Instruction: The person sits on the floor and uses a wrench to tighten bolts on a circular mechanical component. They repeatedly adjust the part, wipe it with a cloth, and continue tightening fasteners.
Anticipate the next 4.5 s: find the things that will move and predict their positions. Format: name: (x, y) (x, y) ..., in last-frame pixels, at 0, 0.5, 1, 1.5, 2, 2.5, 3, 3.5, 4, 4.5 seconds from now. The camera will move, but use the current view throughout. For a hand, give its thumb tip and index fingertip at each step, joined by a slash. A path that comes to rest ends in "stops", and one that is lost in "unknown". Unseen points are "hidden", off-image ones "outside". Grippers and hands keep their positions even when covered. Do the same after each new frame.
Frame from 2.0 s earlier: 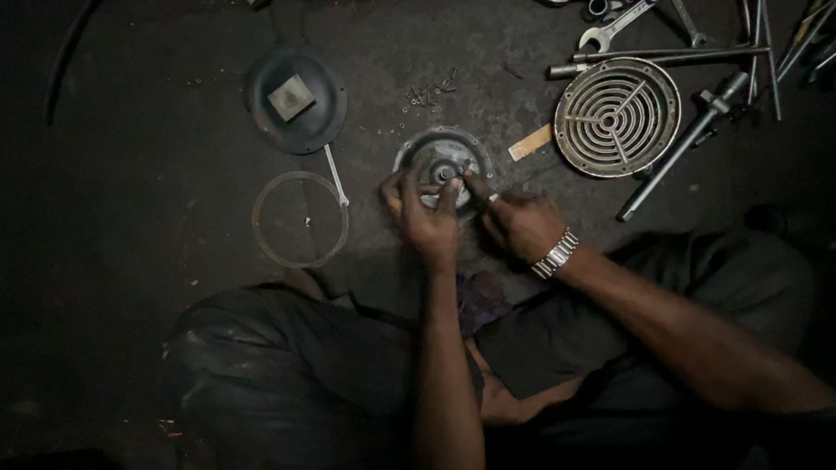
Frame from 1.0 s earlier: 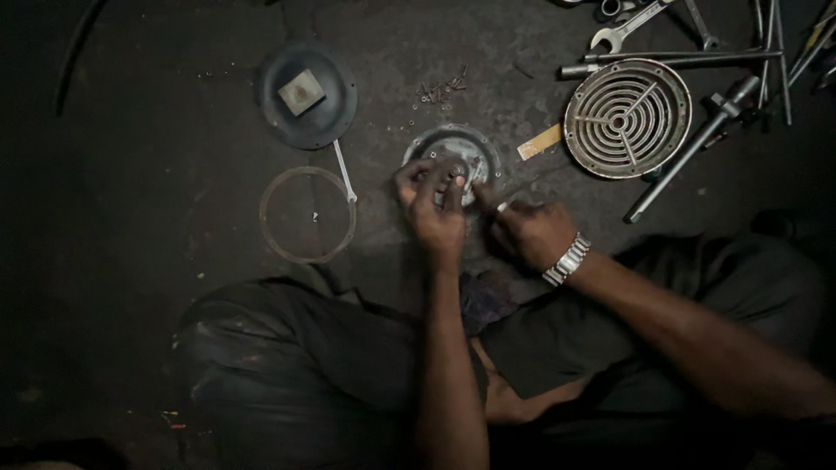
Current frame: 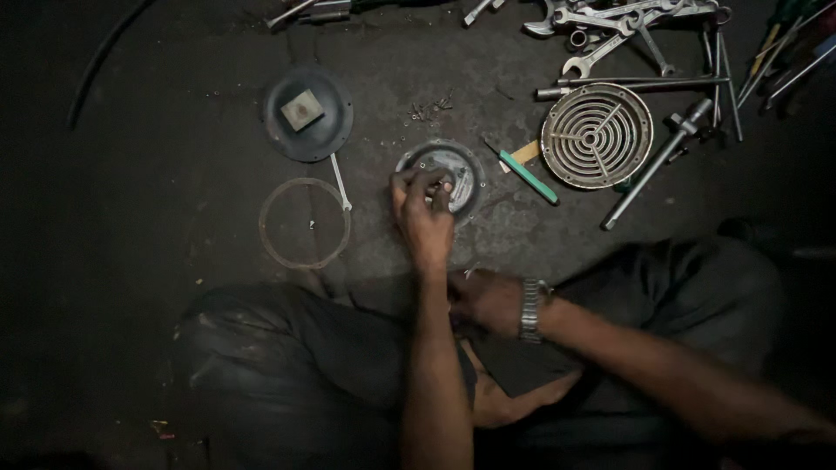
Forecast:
round dark metal housing: (440, 183) (439, 176) (445, 180) (467, 237) (451, 252) (452, 224) (442, 223) (439, 231) stops
purple cloth: (465, 303) (458, 182) (492, 254) (528, 215) (517, 243) (516, 240) (516, 240) (516, 240) (516, 240) hidden
left hand: (450, 188)/(443, 175) (445, 193)/(436, 176) (460, 184)/(435, 163) (452, 256)/(463, 225) (446, 261)/(453, 237) (452, 237)/(456, 221) (447, 240)/(449, 229) (430, 223)/(445, 222) (432, 225)/(440, 226) (425, 229)/(437, 226)
right hand: (456, 307)/(451, 288) (471, 186)/(477, 166) (516, 247)/(511, 223) (553, 205)/(558, 189) (529, 254)/(512, 218) (627, 78)/(638, 72) (637, 29)/(651, 11) (611, 11)/(620, 0) (498, 210)/(497, 214) (512, 203)/(511, 204)

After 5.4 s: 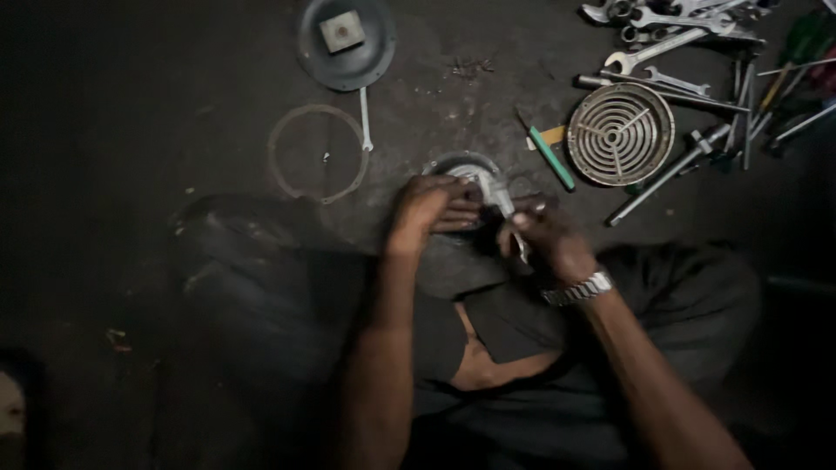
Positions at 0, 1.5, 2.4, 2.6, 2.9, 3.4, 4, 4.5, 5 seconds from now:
round dark metal housing: (464, 192) (470, 194) (492, 232) (482, 231) (441, 258) (425, 245) (433, 248) (437, 242) (433, 250)
open-ended steel wrench: (507, 215) (509, 198) (509, 207) (507, 207) (504, 209) (515, 253) (513, 257) (672, 299) (527, 271)
left hand: (462, 183)/(467, 185) (462, 185)/(469, 188) (385, 149)/(397, 151) (372, 200)/(399, 189) (394, 219)/(432, 207) (399, 213)/(427, 209) (410, 214)/(431, 228) (414, 206)/(443, 211) (407, 209)/(434, 213)
right hand: (514, 220)/(503, 220) (511, 221)/(519, 217) (504, 227)/(533, 218) (506, 238)/(528, 222) (491, 242)/(502, 245) (573, 315)/(563, 290) (572, 315)/(571, 280) (567, 324)/(566, 293) (565, 323)/(554, 293)

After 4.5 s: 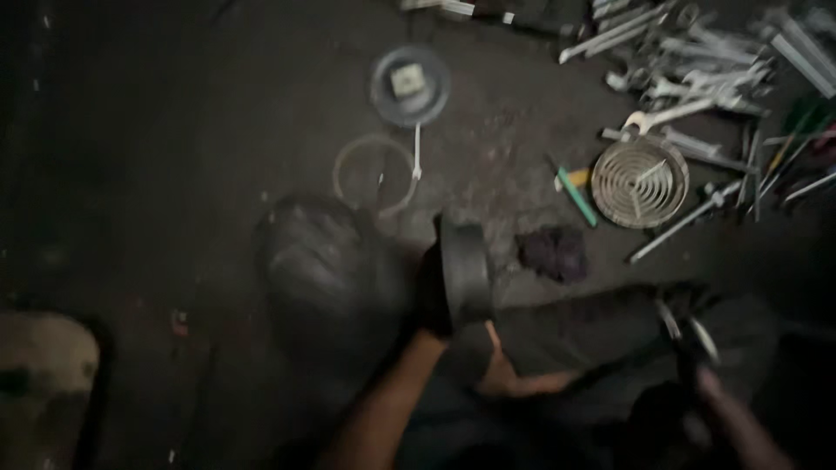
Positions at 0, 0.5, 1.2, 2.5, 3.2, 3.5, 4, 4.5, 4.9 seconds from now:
round dark metal housing: (462, 272) (458, 279) (456, 292) (463, 293) (469, 297) stops
open-ended steel wrench: (674, 332) (542, 302) (560, 307) (532, 284) (536, 265) (545, 276) (540, 295) (532, 295) (534, 300)
left hand: (444, 239)/(468, 245) (437, 242)/(461, 246) (437, 244)/(461, 246) (453, 249)/(476, 252) (459, 251)/(482, 255) (464, 252)/(485, 255) (465, 258)/(486, 261) stops
right hand: (579, 354)/(578, 325) (577, 351)/(567, 322) (583, 352)/(574, 325) (527, 305)/(535, 275) (526, 291)/(538, 269) (530, 290)/(534, 272) (542, 310)/(543, 290) (529, 307)/(540, 292) (538, 310)/(554, 280)

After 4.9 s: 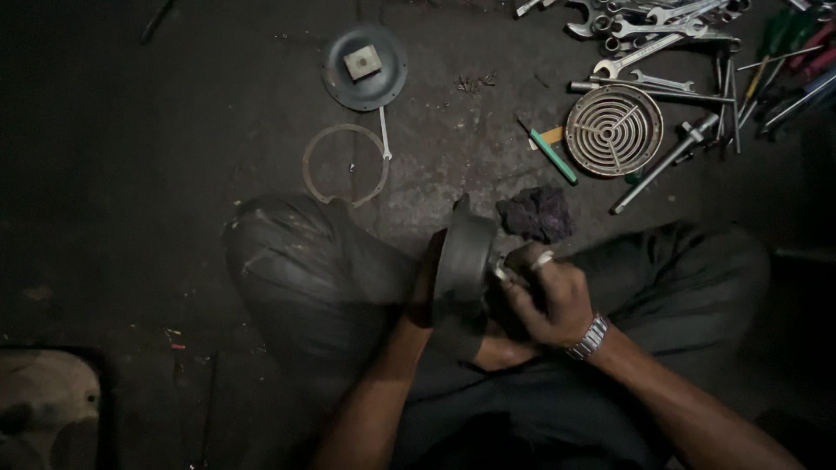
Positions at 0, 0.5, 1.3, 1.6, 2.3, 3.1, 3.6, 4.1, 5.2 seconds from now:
round dark metal housing: (464, 274) (461, 272) (472, 181) (472, 190) (473, 167) stops
open-ended steel wrench: (511, 275) (518, 267) (513, 171) (502, 176) (514, 181) (545, 164) (612, 203) (510, 188) (513, 182)
left hand: (453, 238)/(474, 238) (450, 237)/(471, 234) (474, 175)/(464, 214) (462, 150)/(461, 165) (470, 150)/(461, 145) (476, 135)/(465, 142) stops
right hand: (516, 285)/(529, 253) (509, 274)/(511, 267) (502, 184)/(509, 188) (495, 189)/(497, 197) (501, 190)/(501, 189) (531, 178)/(522, 176) (565, 215)/(555, 200) (495, 187)/(497, 202) (495, 191)/(503, 205)

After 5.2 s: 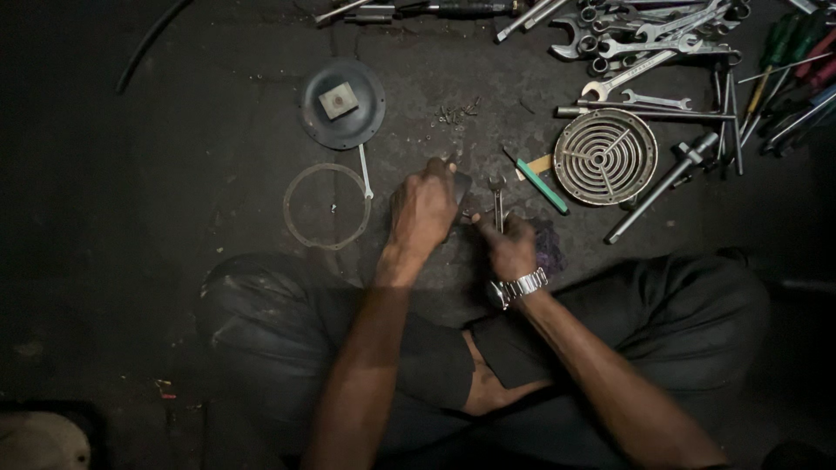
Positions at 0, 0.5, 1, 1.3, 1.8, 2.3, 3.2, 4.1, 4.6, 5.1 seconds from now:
open-ended steel wrench: (499, 210) (503, 208) (497, 204) (490, 206) (531, 245) (500, 225) (488, 191) (491, 200) (490, 201) (496, 197)
left hand: (450, 169)/(442, 175) (456, 166)/(447, 174) (453, 163)/(444, 174) (446, 161)/(441, 174) (438, 163)/(435, 174) (435, 159)/(428, 166) (439, 160)/(434, 175) stops
right hand: (481, 220)/(490, 234) (478, 210)/(486, 213) (480, 208)/(479, 228) (486, 218)/(500, 220) (512, 248)/(510, 234) (507, 257)/(514, 247) (476, 198)/(480, 221) (476, 200)/(487, 213) (479, 206)/(486, 215) (476, 209)/(487, 214)

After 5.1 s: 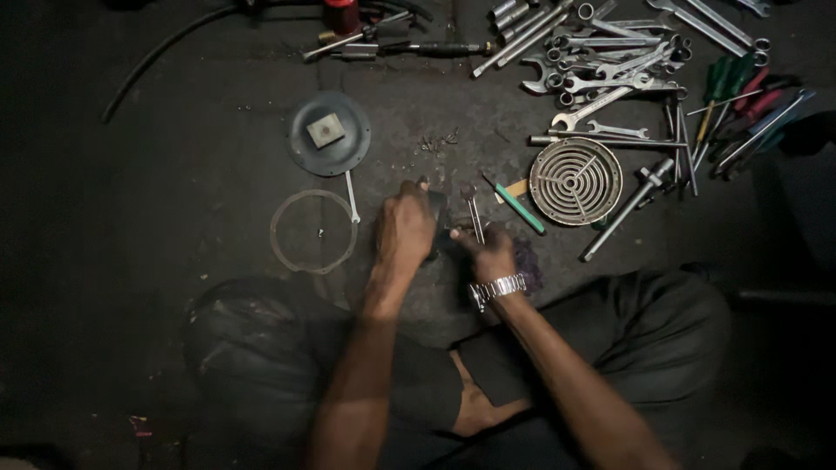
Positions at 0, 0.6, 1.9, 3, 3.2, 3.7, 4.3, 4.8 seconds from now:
round dark metal housing: (428, 221) (428, 224) (387, 246) (397, 269) stops
green-handled knife: (517, 206) (517, 206) (507, 194) (527, 263) (530, 304) hidden hidden hidden
open-ended steel wrench: (475, 221) (469, 224) (466, 267) stops
small metal nut: hidden hidden (424, 271) hidden hidden (466, 375) (478, 403) (483, 395)
left hand: (425, 188)/(419, 197) (426, 189)/(419, 201) (355, 236)/(349, 235) (445, 289)/(452, 272) (441, 300)/(442, 278) (463, 388)/(460, 357) (474, 409)/(476, 387) (479, 404)/(482, 382)
right hand: (457, 233)/(467, 238) (458, 233)/(473, 238) (494, 220)/(501, 210) (544, 222)/(542, 214) (534, 266)/(531, 259) (506, 386)/(516, 383) (504, 412)/(519, 401) (498, 419)/(511, 401)

